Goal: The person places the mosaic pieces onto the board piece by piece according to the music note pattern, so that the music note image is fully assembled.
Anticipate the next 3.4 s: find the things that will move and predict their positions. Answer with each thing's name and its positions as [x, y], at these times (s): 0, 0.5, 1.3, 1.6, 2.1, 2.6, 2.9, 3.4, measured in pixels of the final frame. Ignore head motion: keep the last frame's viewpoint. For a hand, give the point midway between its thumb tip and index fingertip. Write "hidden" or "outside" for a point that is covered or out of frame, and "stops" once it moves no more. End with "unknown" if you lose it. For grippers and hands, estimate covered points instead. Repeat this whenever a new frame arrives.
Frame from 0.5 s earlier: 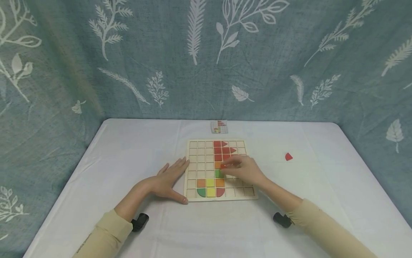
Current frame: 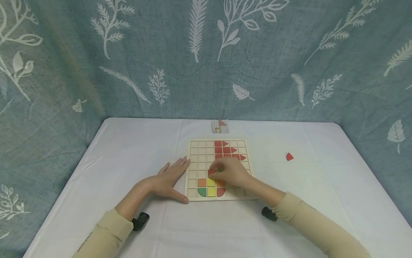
red rounded-triangle mosaic piece: [290, 157] [290, 157] [289, 156] [288, 155] [282, 155] [277, 160] [277, 161] [246, 155]
right hand: [201, 172] [206, 168] [281, 153] [279, 154] [275, 156] [266, 158] [268, 162] [237, 156]

